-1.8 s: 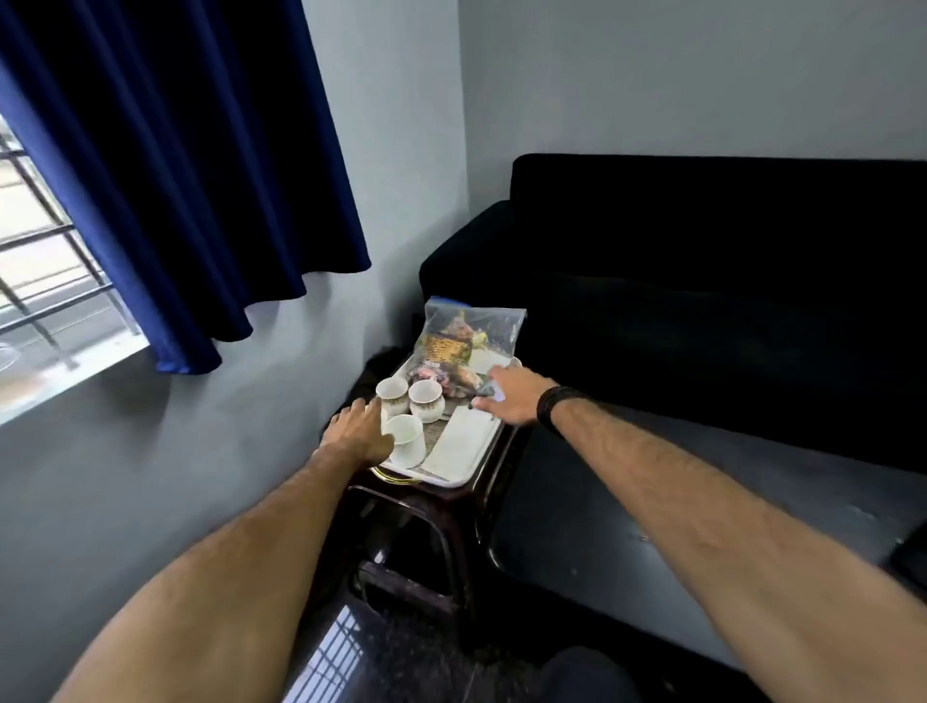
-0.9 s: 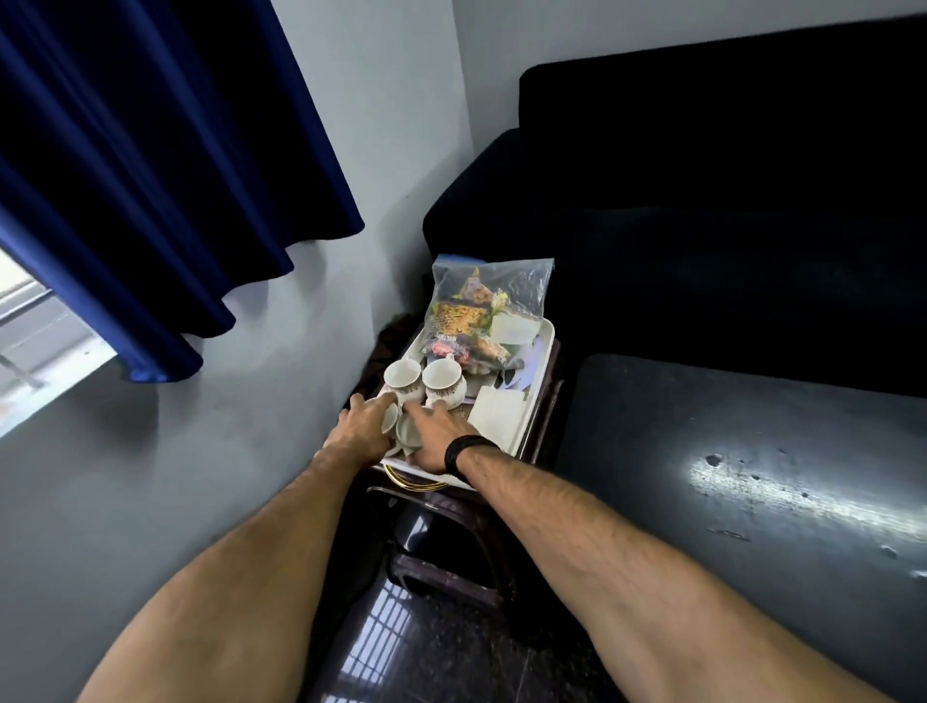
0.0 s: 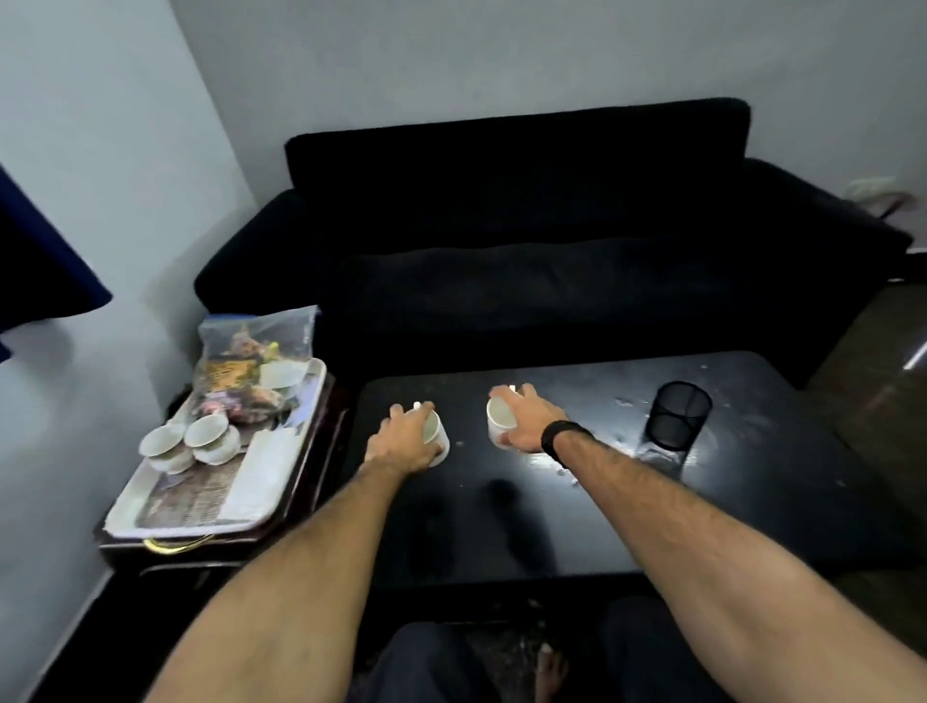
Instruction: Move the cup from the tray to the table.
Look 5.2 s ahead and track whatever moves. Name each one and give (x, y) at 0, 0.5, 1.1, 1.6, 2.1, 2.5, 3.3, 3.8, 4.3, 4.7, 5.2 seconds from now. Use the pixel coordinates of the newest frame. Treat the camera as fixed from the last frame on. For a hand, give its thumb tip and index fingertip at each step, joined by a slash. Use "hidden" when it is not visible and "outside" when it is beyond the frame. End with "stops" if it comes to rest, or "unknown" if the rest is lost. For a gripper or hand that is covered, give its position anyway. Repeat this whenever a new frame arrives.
plain white mug: (433, 436) (500, 453) (500, 445) (500, 441) (495, 427) stops
plain white mug: (501, 420) (538, 452) (543, 448) stops
patterned white teacup: (167, 448) (167, 448) (167, 448) (167, 448) (167, 448) (167, 448) (175, 440) (208, 391) (414, 359) (483, 391) (492, 403)
patterned white teacup: (213, 439) (213, 439) (213, 439) (213, 439) (213, 439) (213, 439) (204, 440) (261, 374) (505, 339) (533, 389) (534, 403)
left hand: (441, 446)/(431, 407) (503, 467)/(494, 432) (504, 465)/(483, 443) (506, 463)/(482, 443) (406, 446)/(379, 402) (209, 484)/(197, 452) (186, 460)/(169, 423) (232, 397)/(197, 386) (430, 355)/(406, 358) (502, 397)/(476, 388) (506, 413)/(483, 400)
right hand: (498, 435)/(495, 396) (540, 466)/(529, 429) (529, 462)/(546, 434) (530, 461)/(550, 430) (450, 401)/(473, 364) (258, 454)/(279, 413) (203, 458)/(199, 423) (254, 396)/(251, 353) (493, 353)/(500, 318) (524, 399)/(543, 360) (527, 414)/(543, 375)

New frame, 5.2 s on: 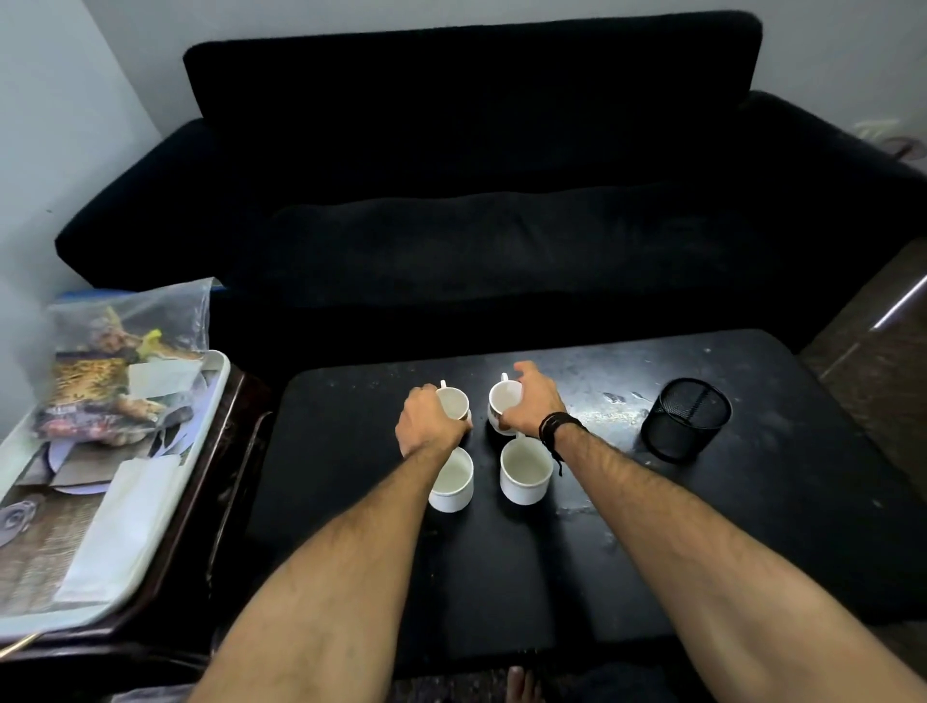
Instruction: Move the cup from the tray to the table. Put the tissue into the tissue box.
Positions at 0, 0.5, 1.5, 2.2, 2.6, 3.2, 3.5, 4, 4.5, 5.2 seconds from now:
folded white tissue: (119, 529) (119, 529) (119, 529) (111, 516) (247, 398) (643, 453) (644, 499) (634, 494) (671, 498) (681, 478)
left hand: (469, 422)/(440, 403) (469, 396)/(411, 379) (73, 547)/(38, 547) (79, 552)/(48, 543) (196, 471)/(148, 459) (601, 564)/(576, 532) (633, 573)/(597, 531) (616, 537)/(585, 490) (635, 539)/(604, 482) (646, 547)/(618, 492)
right hand: (496, 422)/(517, 368) (486, 400)/(512, 353) (121, 506)/(154, 459) (120, 511)/(144, 470) (273, 377)/(288, 362) (667, 453)/(687, 417) (669, 506)/(684, 478) (690, 499)/(686, 495) (707, 489)/(724, 490) (725, 489)/(722, 477)

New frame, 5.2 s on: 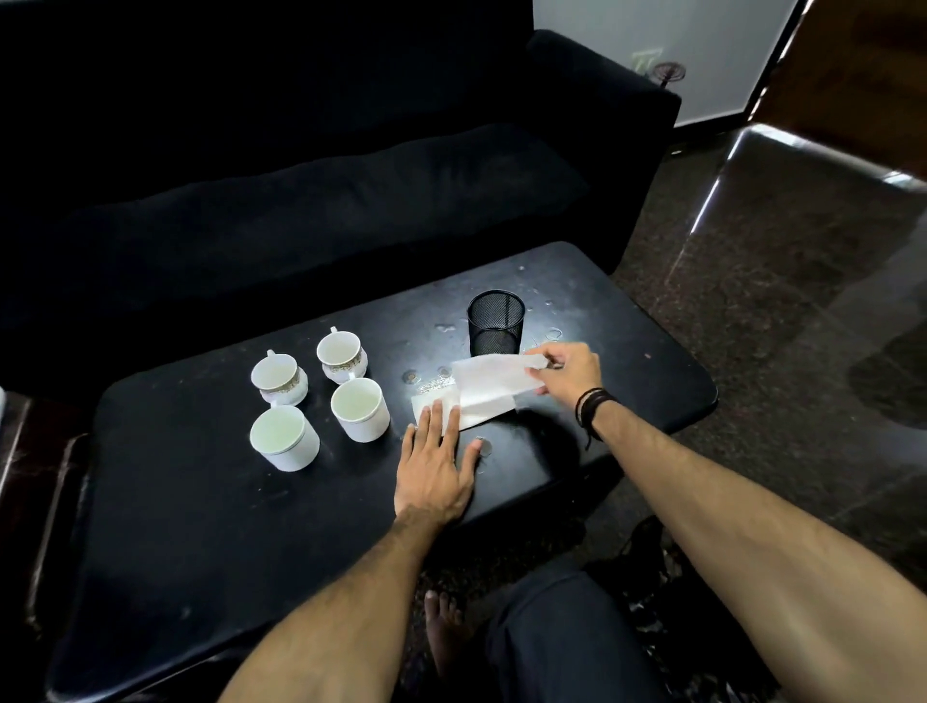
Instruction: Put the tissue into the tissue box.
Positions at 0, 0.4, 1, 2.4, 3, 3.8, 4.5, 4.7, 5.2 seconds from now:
folded white tissue: (497, 377) (518, 272) (494, 299) stops
folded white tissue: (466, 404) (466, 404) (466, 404) (465, 396) (469, 395) (518, 263) (495, 292) stops
right hand: (532, 375)/(528, 366) (557, 258)/(547, 244) (512, 293)/(494, 274) (472, 386)/(498, 383) (470, 393)/(487, 382) (545, 259)/(539, 249) (502, 293)/(502, 258) (499, 289)/(516, 249) (495, 307)/(505, 255)

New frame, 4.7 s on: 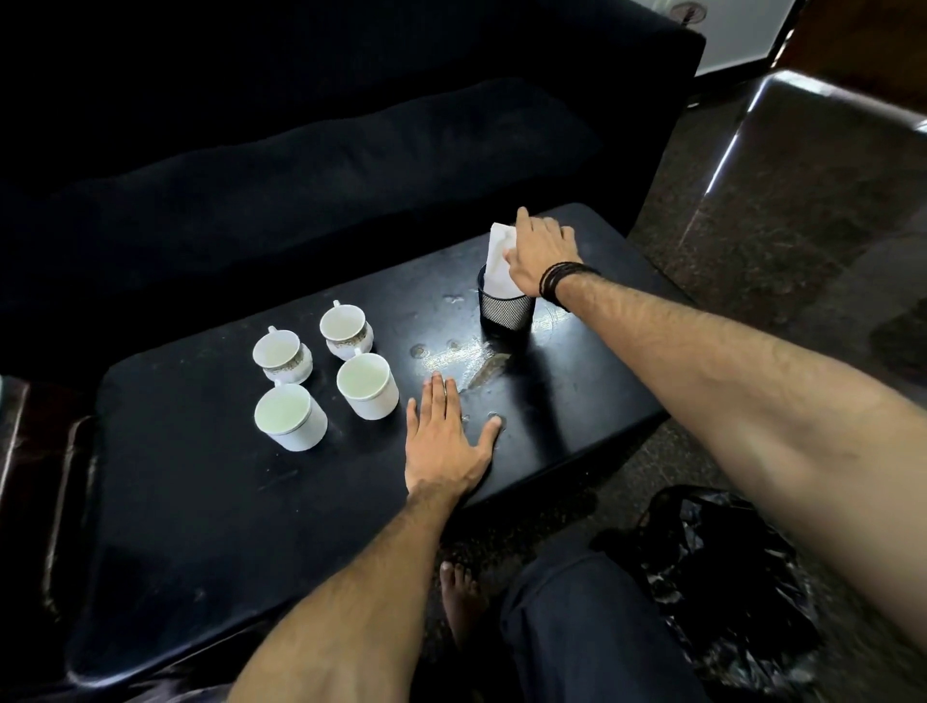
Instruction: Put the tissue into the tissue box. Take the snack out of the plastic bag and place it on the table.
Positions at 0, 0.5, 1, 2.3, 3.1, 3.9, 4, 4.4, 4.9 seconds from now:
clear zip bag with blue seal: hidden hidden outside outside outside (150, 421) (148, 424) (149, 445) (173, 441)
yellow snack packet: hidden hidden hidden outside outside (10, 461) (11, 467) (43, 466) (53, 495)
left hand: (495, 415)/(443, 376) (495, 415)/(444, 378) (489, 424)/(454, 364) outside outside outside outside outside (11, 483)/(37, 479)
right hand: (511, 255)/(528, 211) (507, 275)/(517, 218) (457, 295)/(459, 228) outside outside (125, 524)/(109, 437) (152, 529)/(111, 449) (169, 555)/(117, 507) outside/(5, 463)

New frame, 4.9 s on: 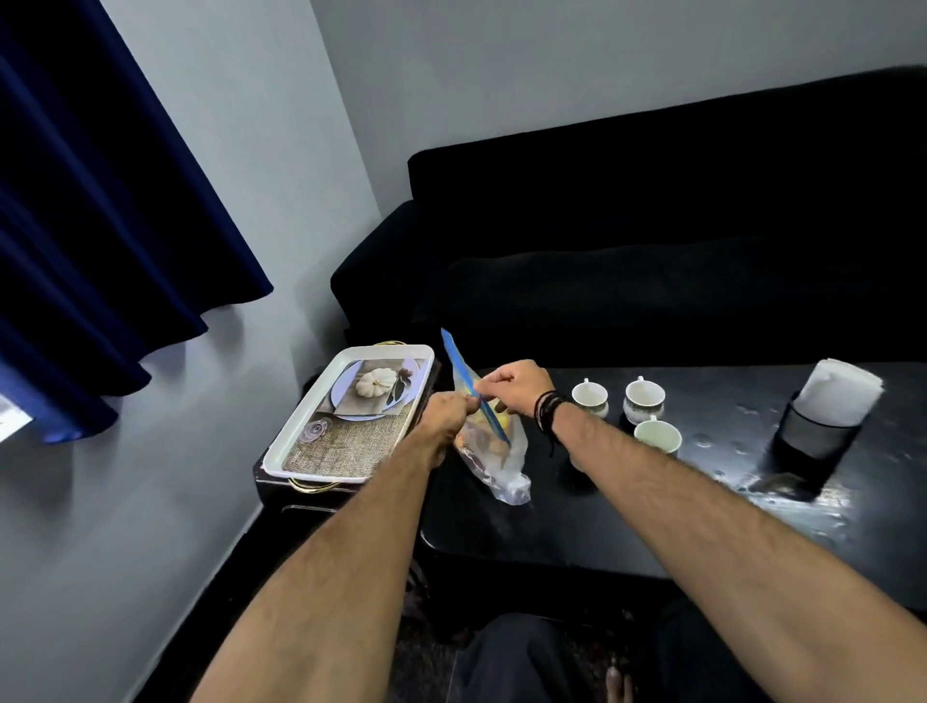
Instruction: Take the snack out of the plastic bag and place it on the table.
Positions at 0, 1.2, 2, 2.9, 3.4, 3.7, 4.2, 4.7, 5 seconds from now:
clear zip bag with blue seal: (490, 431) (504, 439) (502, 439) (486, 435) (481, 417) (490, 448) (506, 461) (521, 473) (499, 476)
yellow snack packet: (494, 419) hidden (493, 414) (485, 433) (479, 417) (491, 445) stops
green and yellow snack packet: hidden hidden hidden (503, 472) (496, 458) (485, 506) (493, 494) (497, 501) (484, 502)
left hand: (477, 405)/(485, 408) (497, 413)/(499, 424) (471, 414)/(473, 429) (405, 375)/(405, 392) (405, 373)/(396, 348) (439, 406)/(430, 386) (441, 396)/(450, 420) (489, 481)/(453, 476) (452, 496)/(432, 477)
right hand: (473, 386)/(480, 394) (498, 404)/(496, 409) (517, 407)/(517, 406) (528, 369)/(538, 369) (532, 371)/(531, 335) (542, 399)/(538, 362) unknown

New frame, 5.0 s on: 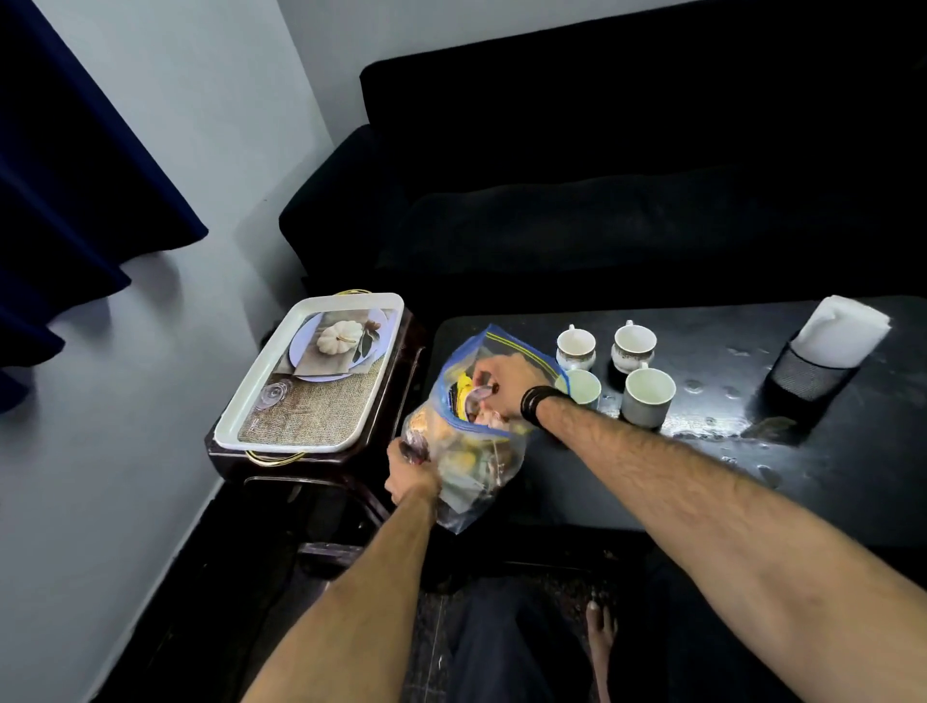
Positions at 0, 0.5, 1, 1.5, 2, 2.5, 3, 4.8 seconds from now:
yellow snack packet: (471, 397) (495, 304) (522, 300) (519, 328) (536, 336) stops
green and yellow snack packet: (466, 464) (458, 454) (459, 456) (459, 457) (459, 457) (464, 478) (495, 380) (503, 401)
left hand: (431, 460)/(408, 441) (421, 452)/(391, 434) (484, 448)/(451, 412) (469, 445)/(426, 415) (469, 443)/(403, 423) (431, 444)/(402, 423) (453, 467)/(412, 427) (460, 365)/(455, 383)
right hand: (489, 390)/(476, 390) (523, 298)/(525, 290) (545, 285)/(549, 283) (524, 336)/(531, 323) (498, 404)/(496, 404) (450, 448)/(471, 462) (498, 347)/(500, 346) (499, 369)/(489, 372)

